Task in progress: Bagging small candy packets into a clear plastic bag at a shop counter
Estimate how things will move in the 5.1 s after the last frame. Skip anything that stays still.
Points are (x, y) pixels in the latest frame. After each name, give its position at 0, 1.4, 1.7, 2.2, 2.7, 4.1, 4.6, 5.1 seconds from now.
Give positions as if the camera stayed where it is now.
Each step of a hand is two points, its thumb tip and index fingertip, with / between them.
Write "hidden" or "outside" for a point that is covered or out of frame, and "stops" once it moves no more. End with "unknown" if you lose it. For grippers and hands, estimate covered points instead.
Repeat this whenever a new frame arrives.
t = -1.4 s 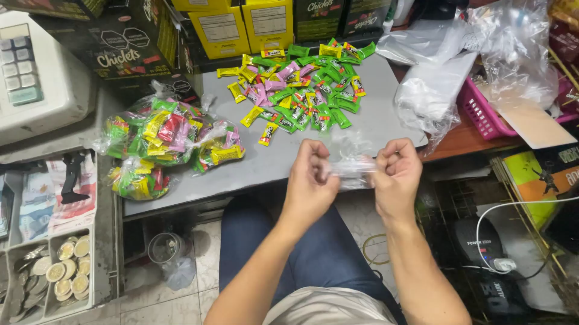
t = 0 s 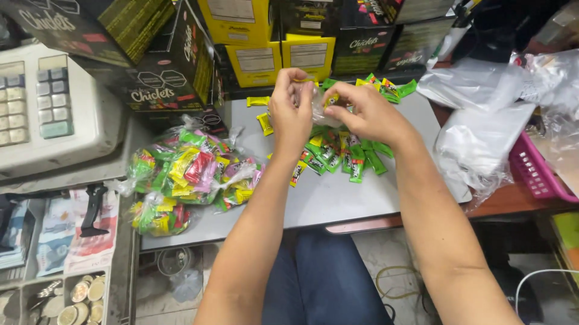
clear plastic bag: (320, 105) (314, 98) (315, 96) (309, 93) (316, 92) (313, 81) (317, 90) (313, 81)
left hand: (308, 85)/(306, 78) (287, 99)/(301, 78) (288, 96)/(303, 73) (293, 95)/(302, 70) (298, 96)/(305, 66) (301, 81)/(294, 51) (311, 90)/(310, 59) (301, 82)/(298, 51)
right hand: (330, 111)/(323, 105) (340, 110)/(338, 106) (328, 116)/(330, 105) (319, 87)/(312, 86) (329, 117)/(328, 106) (343, 105)/(344, 90) (318, 72)/(330, 70) (332, 144)/(335, 124)

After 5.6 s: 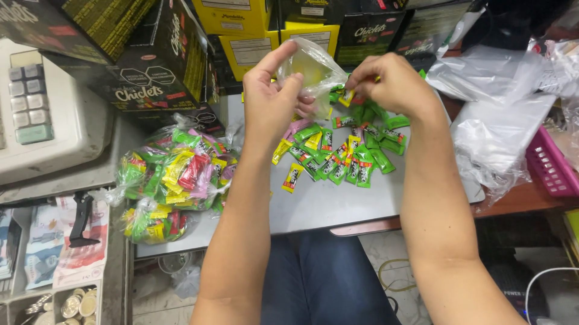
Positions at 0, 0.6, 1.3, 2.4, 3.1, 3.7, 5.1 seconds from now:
clear plastic bag: (313, 76) (321, 82) (324, 83) (326, 87) (326, 92) (310, 75) (298, 69)
yellow candy packet: (346, 97) (325, 73) hidden hidden hidden hidden hidden
left hand: (299, 77)/(294, 42) (310, 86)/(315, 52) (310, 82)/(309, 42) (306, 89)/(305, 48) (317, 92)/(316, 52) (296, 78)/(291, 39) (283, 71)/(273, 34)
right hand: (362, 90)/(348, 92) (339, 58)/(331, 58) (358, 97)/(350, 81) (351, 83)/(349, 77) (328, 65)/(335, 53) (336, 89)/(330, 81) (321, 112)/(321, 102)

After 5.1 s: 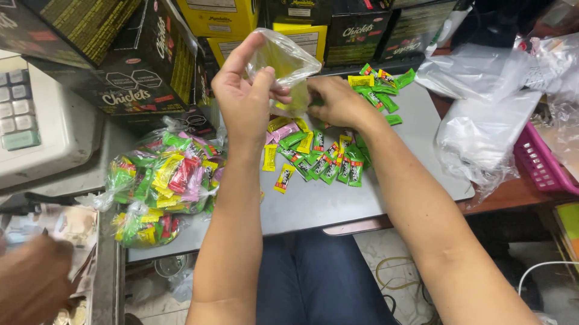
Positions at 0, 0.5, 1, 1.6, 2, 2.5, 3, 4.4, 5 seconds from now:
clear plastic bag: (287, 69) (302, 81) (293, 73) (298, 82) (283, 72) (275, 68) (294, 78) (302, 86) (299, 79)
green candy packet: hidden (310, 65) (279, 76) hidden hidden hidden hidden hidden hidden
yellow candy packet: hidden hidden hidden hidden hidden (306, 96) (336, 38) hidden hidden
left hand: (271, 71)/(261, 34) (295, 89)/(293, 46) (278, 74)/(269, 37) (293, 89)/(294, 50) (265, 77)/(255, 35) (259, 75)/(248, 33) (281, 86)/(273, 41) (282, 86)/(282, 45) (282, 82)/(275, 43)
right hand: (313, 112)/(312, 101) (310, 65)/(327, 59) (319, 109)/(314, 97) (302, 66)/(315, 68) (320, 71)/(312, 60) (311, 101)/(300, 91) (349, 36)/(347, 29) (327, 57)/(334, 47) (343, 48)/(356, 46)

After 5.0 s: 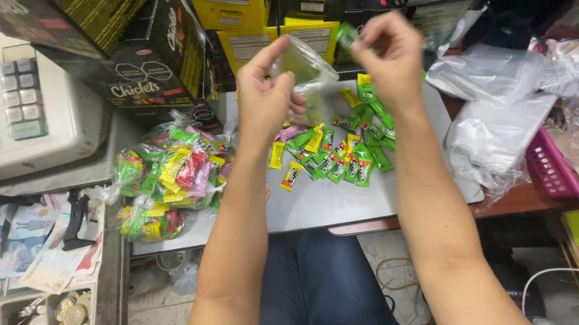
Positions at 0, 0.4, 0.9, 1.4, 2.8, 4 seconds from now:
clear plastic bag: (308, 76) (297, 72) (268, 60) (289, 70) (318, 84) (314, 78)
green candy packet: (346, 37) (291, 71) hidden hidden hidden hidden
red candy packet: hidden hidden hidden (332, 61) hidden (308, 77)
left hand: (291, 78)/(285, 37) (279, 74)/(274, 28) (253, 62)/(238, 20) (275, 73)/(267, 32) (313, 89)/(316, 51) (305, 84)/(301, 42)
right hand: (353, 45)/(368, 43) (340, 39)/(348, 34) (302, 108)/(297, 103) (336, 74)/(328, 49) (333, 53)/(325, 55) (338, 44)/(356, 31)

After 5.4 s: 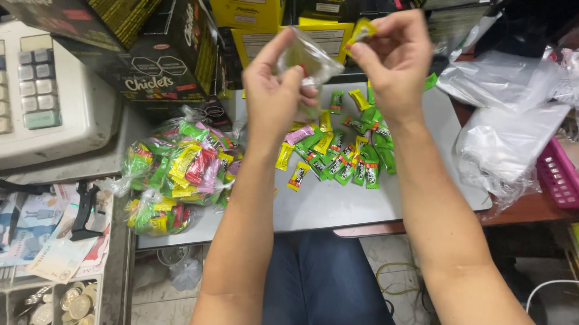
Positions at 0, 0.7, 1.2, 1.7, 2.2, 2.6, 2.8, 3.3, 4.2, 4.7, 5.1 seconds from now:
clear plastic bag: (308, 69) (317, 70) (321, 82) (308, 64) (315, 79) (293, 59) (296, 61) (314, 79) (316, 85) (297, 67) (311, 74)
red candy packet: (302, 70) (317, 70) (323, 79) (306, 66) (319, 78) (284, 63) (290, 68) (318, 78) (316, 84) (293, 72) (308, 76)
left hand: (301, 73)/(287, 28) (306, 71)/(298, 25) (315, 82)/(313, 39) (296, 67)/(288, 22) (314, 79)/(310, 35) (284, 66)/(275, 28) (284, 68)/(276, 28) (303, 81)/(306, 34) (304, 83)/(317, 39) (281, 71)/(280, 27) (297, 77)/(297, 32)
right hand: (351, 45)/(381, 31) (342, 98)/(338, 87) (334, 61)/(335, 56) (342, 110)/(337, 104) (329, 58)/(344, 48) (288, 144)/(303, 137) (305, 130)/(311, 119) (331, 59)/(337, 54) (318, 72)/(323, 68) (317, 139)/(321, 123) (344, 59)/(375, 58)

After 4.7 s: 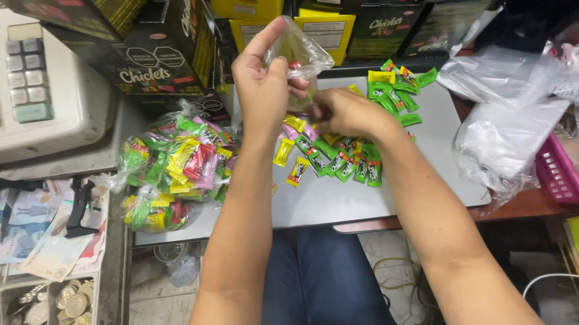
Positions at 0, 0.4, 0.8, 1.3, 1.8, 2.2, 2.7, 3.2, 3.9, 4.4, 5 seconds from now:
clear plastic bag: (299, 61) (313, 68) (315, 73) (319, 72) (324, 80) (340, 83) (273, 46) (280, 33) (342, 34) (340, 96) (328, 158)
red candy packet: (295, 66) (310, 71) (314, 71) (319, 76) hidden hidden hidden hidden hidden hidden hidden
yellow candy packet: hidden (338, 131) (338, 131) (351, 54) hidden hidden hidden hidden hidden hidden hidden
left hand: (283, 65)/(282, 20) (299, 72)/(299, 25) (295, 71)/(300, 27) (306, 80)/(318, 35) (290, 67)/(299, 58) (303, 47)/(357, 110) (306, 40)/(328, 29) (307, 37)/(332, 57) (324, 65)/(324, 66) (328, 71)/(343, 44) (323, 159)/(321, 146)
right hand: (318, 135)/(322, 119) (348, 53)/(379, 52) (344, 108)/(347, 92) (340, 67)/(375, 58) (347, 73)/(332, 43) (342, 60)/(348, 58) (351, 62)/(355, 90) (354, 45)/(345, 31) (343, 49)/(341, 54) (337, 58)/(342, 56) (338, 147)/(361, 146)

